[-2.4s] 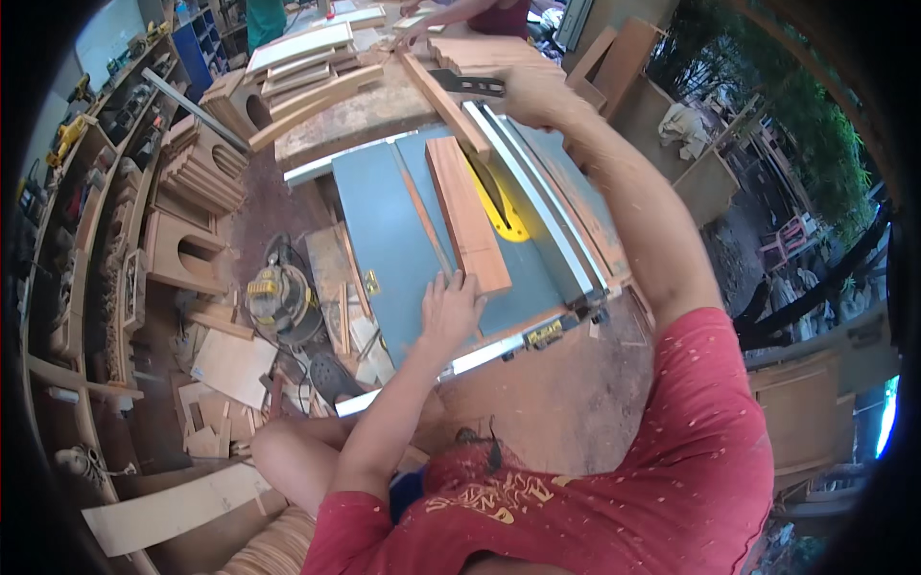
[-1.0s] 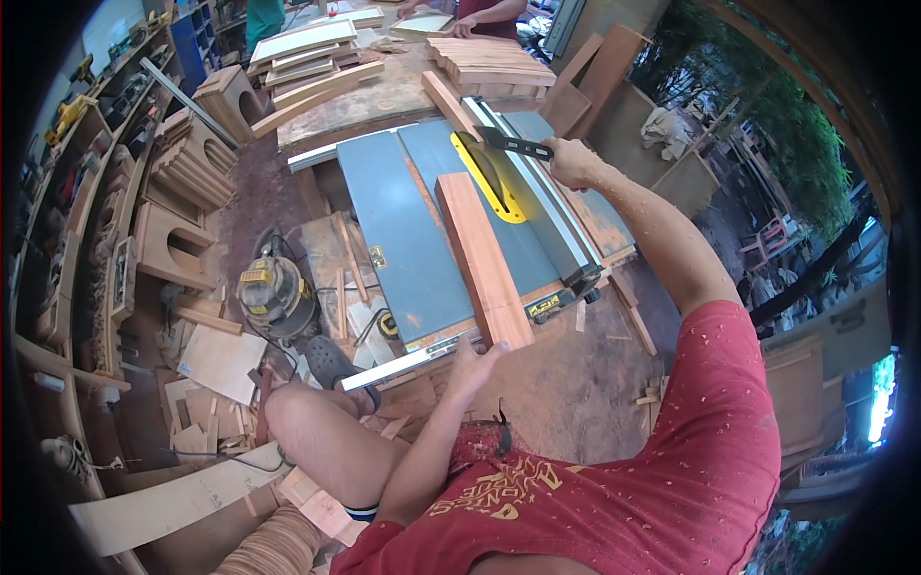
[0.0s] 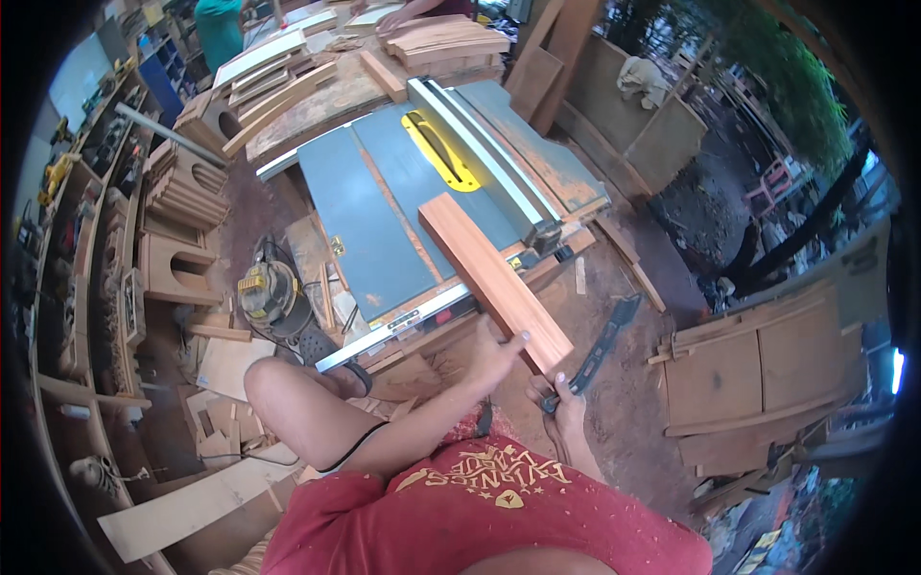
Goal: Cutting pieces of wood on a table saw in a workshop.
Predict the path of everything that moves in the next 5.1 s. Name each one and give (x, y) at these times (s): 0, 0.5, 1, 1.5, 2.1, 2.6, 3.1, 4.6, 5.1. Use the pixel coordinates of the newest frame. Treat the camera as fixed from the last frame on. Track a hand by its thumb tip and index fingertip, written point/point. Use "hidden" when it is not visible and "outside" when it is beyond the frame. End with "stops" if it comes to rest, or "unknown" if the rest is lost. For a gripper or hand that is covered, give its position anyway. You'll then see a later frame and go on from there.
black push stick: (593, 356) (608, 336) (600, 289) (583, 261) (571, 237) (567, 249) (549, 237) (509, 182) (495, 164)
long reddish wood block: (495, 282) (529, 272) (510, 240) (490, 213) (468, 183) (462, 168) (451, 157) (421, 126) (411, 120)
left hand: (525, 333)/(496, 312) (513, 263)/(483, 230) (494, 232)/(465, 201) (474, 207)/(449, 189) (499, 260)/(468, 220) (490, 242)/(461, 204) (479, 228)/(452, 191) (359, 215)/(332, 204) (357, 225)/(331, 219)
right hand: (559, 371)/(559, 376) (574, 351)/(574, 356) (551, 326)/(556, 335) (528, 294)/(534, 303) (502, 254)/(511, 264) (611, 320)/(613, 296) (607, 298)/(596, 263) (567, 223)/(550, 191) (546, 193)/(530, 168)

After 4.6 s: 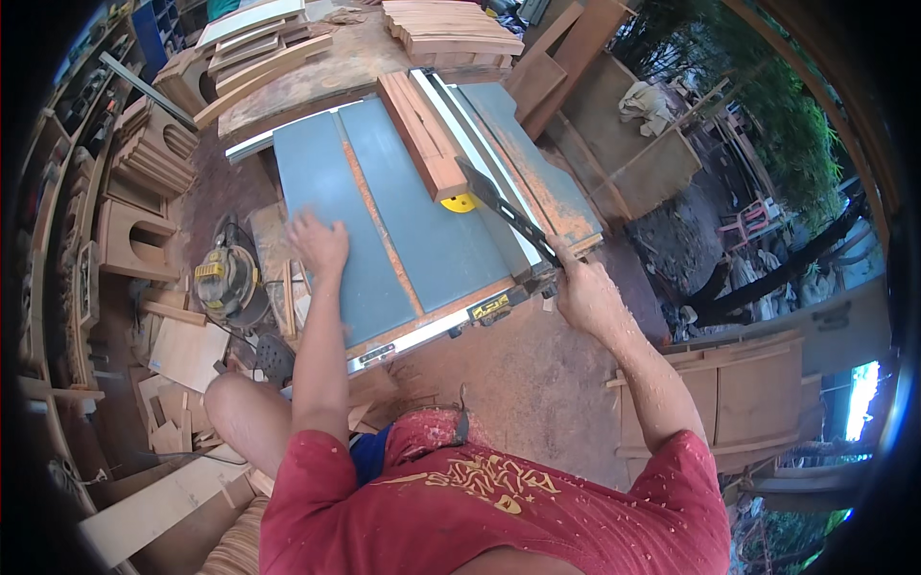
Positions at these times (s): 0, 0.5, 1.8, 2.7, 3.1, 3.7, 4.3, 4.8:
black push stick: (512, 216) (499, 190) (457, 124) (370, 100) (535, 145) (471, 308) (591, 360) (575, 308)
long reddish wood block: (422, 134) (411, 123) (388, 116) (316, 150) (315, 167) (413, 334) (518, 302) (502, 266)
narrow wood strip: hidden hidden (385, 79) (513, 22) stops
left hand: (333, 218)/(305, 202) (330, 231)/(301, 219) (326, 229)/(303, 217) (316, 208)/(291, 205) (337, 193)/(311, 199) (448, 362)/(411, 351) (516, 301)/(487, 269) (502, 267)/(472, 237)
right hand: (569, 272)/(556, 232) (551, 233)/(536, 201) (506, 145)/(493, 127) (449, 67)/(427, 63) (608, 297)/(602, 279) (439, 429)/(469, 390) (570, 371)/(563, 386) (545, 348)/(546, 352)

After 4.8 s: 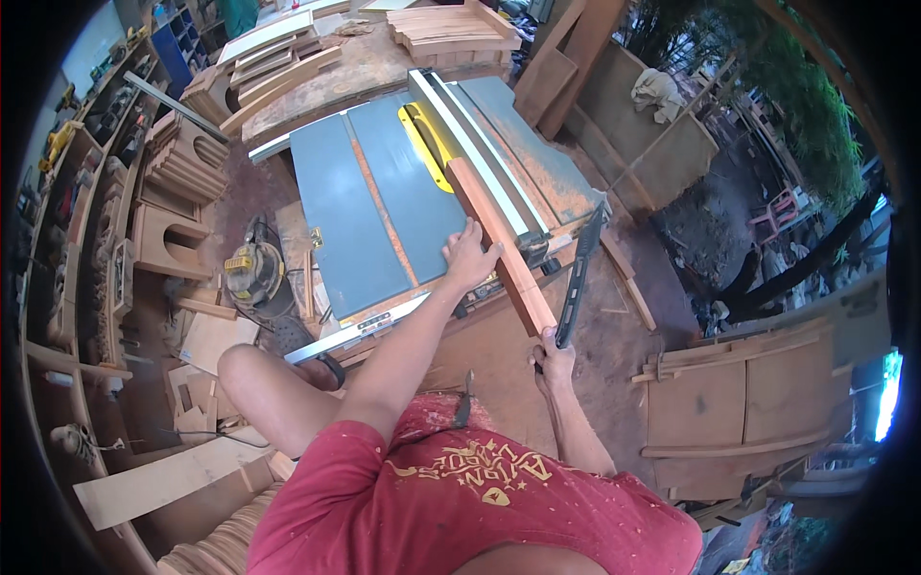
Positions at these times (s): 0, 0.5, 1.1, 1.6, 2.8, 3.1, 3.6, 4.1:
black push stick: (576, 285) (569, 264) (567, 246) (563, 238) (541, 267) (532, 251) (519, 224) (510, 204)
long reddish wood block: (501, 244) (496, 229) (486, 206) (471, 186) (448, 164) (440, 154) (429, 138) (408, 127)
left hand: (501, 245)/(474, 219) (494, 229)/(469, 209) (493, 220)/(464, 200) (502, 240)/(469, 213) (488, 210)/(459, 189) (485, 205)/(458, 186) (495, 230)/(465, 198) (511, 333)/(512, 324)
right hand: (545, 325)/(547, 330) (538, 306)/(540, 316) (526, 281)/(530, 296) (511, 260)/(523, 266) (596, 334)/(589, 295) (589, 316)/(583, 275) (576, 283)/(570, 246) (564, 255)/(556, 221)

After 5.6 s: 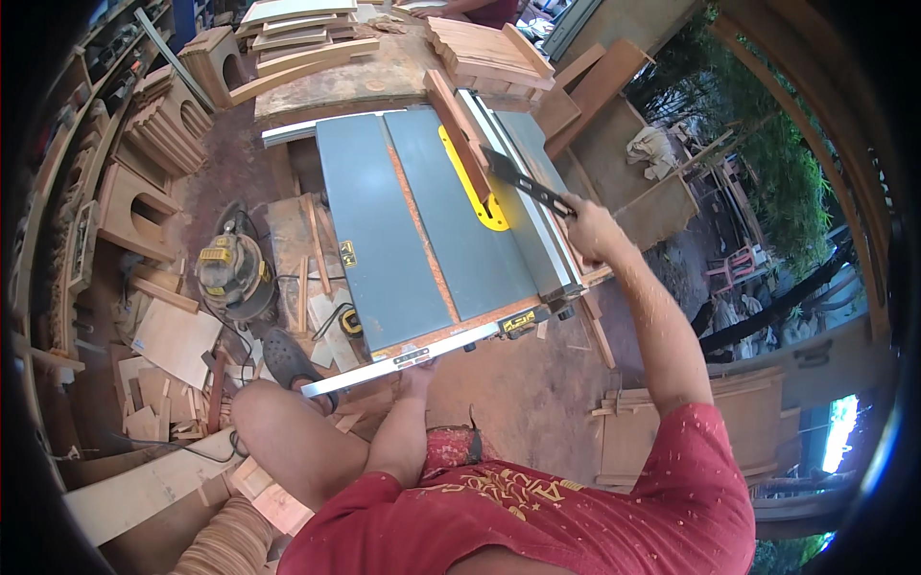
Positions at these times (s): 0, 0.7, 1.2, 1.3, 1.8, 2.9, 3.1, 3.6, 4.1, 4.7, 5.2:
black push stick: (530, 187) (494, 106) (513, 118) (506, 122) (483, 99) (508, 265) (448, 336) (464, 370) (609, 375) (614, 415) (613, 420)
long reddish wood block: (459, 129) (435, 98) (442, 100) (439, 103) (403, 42) hidden hidden hidden hidden hidden hidden
thin dark wood offcut: (469, 167) (465, 165) (465, 165) (465, 165) (455, 151) hidden hidden hidden hidden hidden hidden
wide wood slab with a dark edge: hidden hidden hidden hidden hidden hidden hidden hidden (460, 416) (514, 389) (507, 357)
left hand: (393, 344)/(413, 335) (383, 355)/(398, 354) (385, 352)/(398, 354) (386, 353)/(398, 354) (391, 347)/(398, 352) (383, 423)/(369, 420) (379, 416)/(371, 405) (379, 418)/(370, 411) (455, 427)/(445, 408) (466, 335)/(461, 335) (434, 324)/(441, 326)
right hand: (569, 214)/(558, 193) (534, 91)/(532, 86) (564, 122)/(562, 116) (555, 120)/(556, 114) (526, 94)/(526, 96) (543, 340)/(528, 321) (505, 424)/(507, 424) (511, 438)/(512, 434) (565, 450)/(568, 453) (587, 435)/(576, 424) (571, 418)/(570, 411)

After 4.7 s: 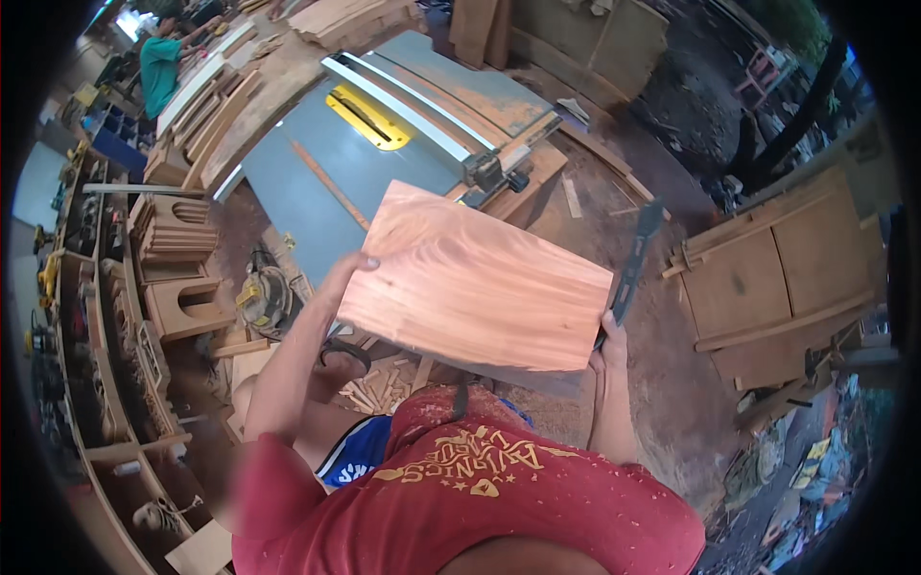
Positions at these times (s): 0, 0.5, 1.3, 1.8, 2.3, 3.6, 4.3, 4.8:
black push stick: (630, 273) (621, 281) (613, 300) (603, 286) (559, 255) (504, 184) (504, 183) (491, 186)
wide wood slab with a dark edge: (475, 285) (473, 255) (474, 254) (454, 246) (432, 220) (378, 172) (357, 154) (343, 148)
left hand: (376, 256)/(394, 256) (360, 259)/(374, 257) (372, 283)/(399, 261) (418, 305)/(393, 282) (409, 283)/(366, 249) (429, 249)/(377, 223) (406, 225)/(362, 201) (398, 214)/(358, 190)
right hand: (603, 308)/(590, 298) (565, 294)/(570, 285) (563, 296)/(564, 288) (542, 284)/(543, 277) (517, 285)/(527, 287) (449, 222)/(454, 225) (579, 240)/(572, 203) (582, 241)/(555, 203)

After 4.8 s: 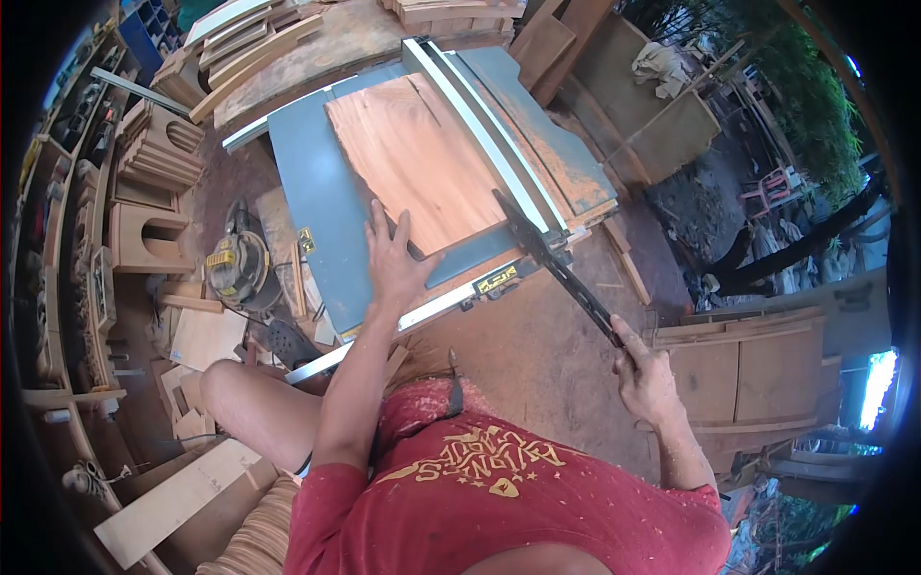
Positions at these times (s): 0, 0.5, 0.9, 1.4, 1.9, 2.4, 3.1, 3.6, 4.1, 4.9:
black push stick: (561, 273) (545, 244) (531, 218) (511, 184) (495, 154) (407, 13) (575, 306) (600, 328) (586, 295) (568, 232)
wide wood slab with a dark edge: (416, 162) (405, 146) (396, 128) (384, 111) (368, 96) (383, 125) (445, 299) (493, 285) (472, 254) (448, 208)
narrow wood strip: hidden hidden hidden (415, 84) (393, 71) (360, 33) (372, 33) stops
left hand: (441, 254)/(406, 210) (427, 235)/(408, 194) (419, 216)/(403, 180) (406, 185)/(391, 152) (393, 160)/(380, 129) (408, 197)/(393, 164) (459, 364)/(400, 337) (458, 326)/(430, 287) (439, 297)/(413, 253) (481, 318)/(426, 262)
right hand: (626, 357)/(616, 316) (613, 326)/(603, 284) (600, 297)/(591, 256) (582, 249)/(569, 212) (560, 198)/(544, 166) (453, 35)/(449, 22) (516, 367)/(528, 374) (543, 368)/(555, 374) (523, 344)/(534, 345) (499, 293)/(515, 302)

